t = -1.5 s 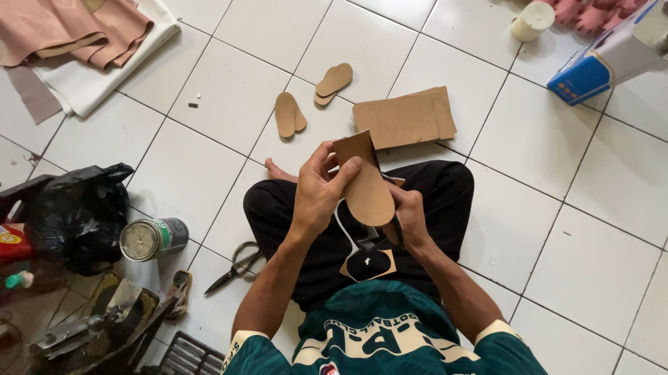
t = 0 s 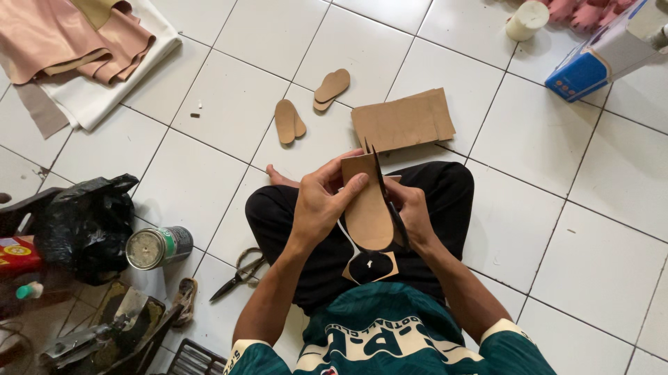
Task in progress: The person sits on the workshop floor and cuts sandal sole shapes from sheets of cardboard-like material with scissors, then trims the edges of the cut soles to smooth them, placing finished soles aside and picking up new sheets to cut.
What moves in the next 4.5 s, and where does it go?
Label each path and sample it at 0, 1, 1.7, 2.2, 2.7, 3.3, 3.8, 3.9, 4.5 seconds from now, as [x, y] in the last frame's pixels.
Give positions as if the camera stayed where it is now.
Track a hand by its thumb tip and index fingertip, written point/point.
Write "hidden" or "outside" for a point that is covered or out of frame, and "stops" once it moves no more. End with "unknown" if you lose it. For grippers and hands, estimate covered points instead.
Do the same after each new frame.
brown cardboard sole piece: [366, 204] [352, 208] [342, 172] [320, 176] [323, 180] [321, 176] [320, 172] [319, 168] [321, 173]
large black scissors: [386, 198] [387, 199] [381, 184] [363, 186] [367, 185] [374, 187] stops
left hand: [365, 179]/[362, 149] [363, 182]/[354, 138] [363, 183]/[333, 136] [342, 158]/[308, 144] [348, 166]/[321, 145] [348, 165]/[336, 140] [346, 164]/[338, 137] [341, 159]/[333, 138] [344, 166]/[336, 146]
right hand: [368, 203]/[368, 180] [377, 206]/[371, 189] [370, 188]/[367, 181] [352, 188]/[348, 169] [355, 186]/[349, 170] [359, 191]/[357, 177] [360, 193]/[359, 183] [357, 193]/[357, 183] [361, 191]/[357, 177]

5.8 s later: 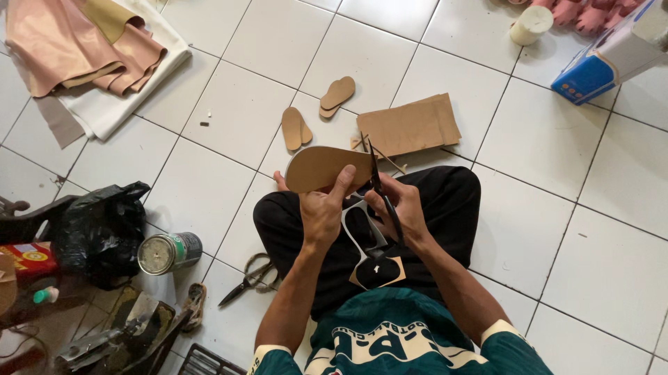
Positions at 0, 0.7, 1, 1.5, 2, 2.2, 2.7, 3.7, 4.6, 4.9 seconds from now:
brown cardboard sole piece: [327, 170] [322, 166] [318, 156] [321, 164] [317, 162] [316, 164] [318, 167] [322, 161] [324, 154] [324, 154]
left hand: [350, 170]/[349, 163] [344, 170]/[345, 164] [338, 160]/[336, 158] [342, 167]/[341, 164] [336, 166]/[335, 162] [337, 169]/[336, 165] [341, 173]/[340, 169] stops
right hand: [366, 195]/[362, 177] [363, 200]/[361, 185] [361, 203]/[356, 176] [359, 196]/[353, 188] [362, 197]/[351, 185] [357, 202]/[355, 187] [358, 201]/[357, 189] [364, 206]/[359, 189] [366, 211]/[364, 198] [366, 213]/[365, 202]

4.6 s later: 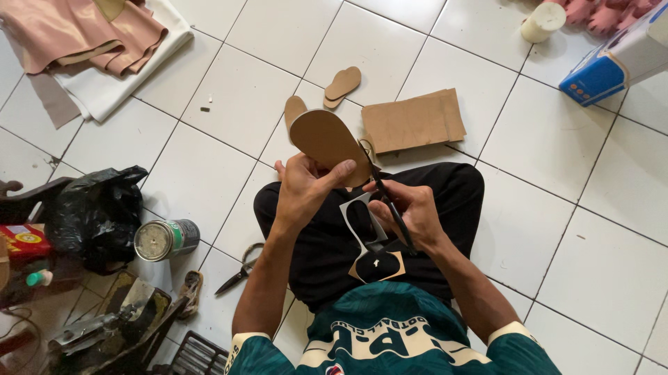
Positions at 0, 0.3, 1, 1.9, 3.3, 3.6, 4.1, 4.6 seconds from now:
brown cardboard sole piece: [329, 146] [329, 146] [314, 159] [311, 174] [353, 210] [361, 206] [356, 218] [345, 217]
large black scissors: [383, 194] [383, 196] [394, 197] [390, 203] [389, 173] [387, 182] [382, 205] [387, 213]
left hand: [351, 163]/[348, 162] [350, 166]/[348, 165] [337, 168]/[335, 157] [337, 183]/[337, 173] [344, 195]/[351, 167] [347, 186]/[339, 178] [345, 196]/[336, 184] [344, 201]/[337, 185]
right hand: [369, 206]/[367, 192] [369, 208]/[368, 196] [375, 208]/[384, 184] [378, 232]/[387, 194] [367, 198]/[373, 169] [370, 195]/[374, 173] [383, 226]/[382, 198] [392, 232]/[390, 207]

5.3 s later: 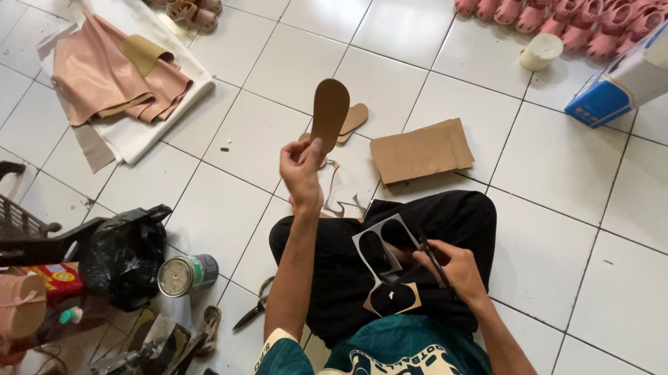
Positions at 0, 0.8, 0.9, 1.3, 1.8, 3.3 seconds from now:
brown cardboard sole piece: [329, 115] [364, 130] stops
large black scissors: [432, 259] [434, 251] [436, 257] [435, 273] [420, 248] [414, 212]
grey and brown cardboard offcut scraps: [386, 266] [390, 260] [392, 261] [375, 247] [357, 185] [255, 267]
left hand: [318, 136]/[306, 135] [375, 230]/[366, 211] [374, 222]/[369, 210] [375, 202]/[369, 200] [351, 170]/[347, 153] [400, 162]/[377, 154]
right hand: [416, 255]/[419, 246] [420, 256]/[424, 256] [422, 261]/[425, 259] [420, 269]/[426, 263] [408, 239]/[405, 246] [402, 198]/[399, 206]

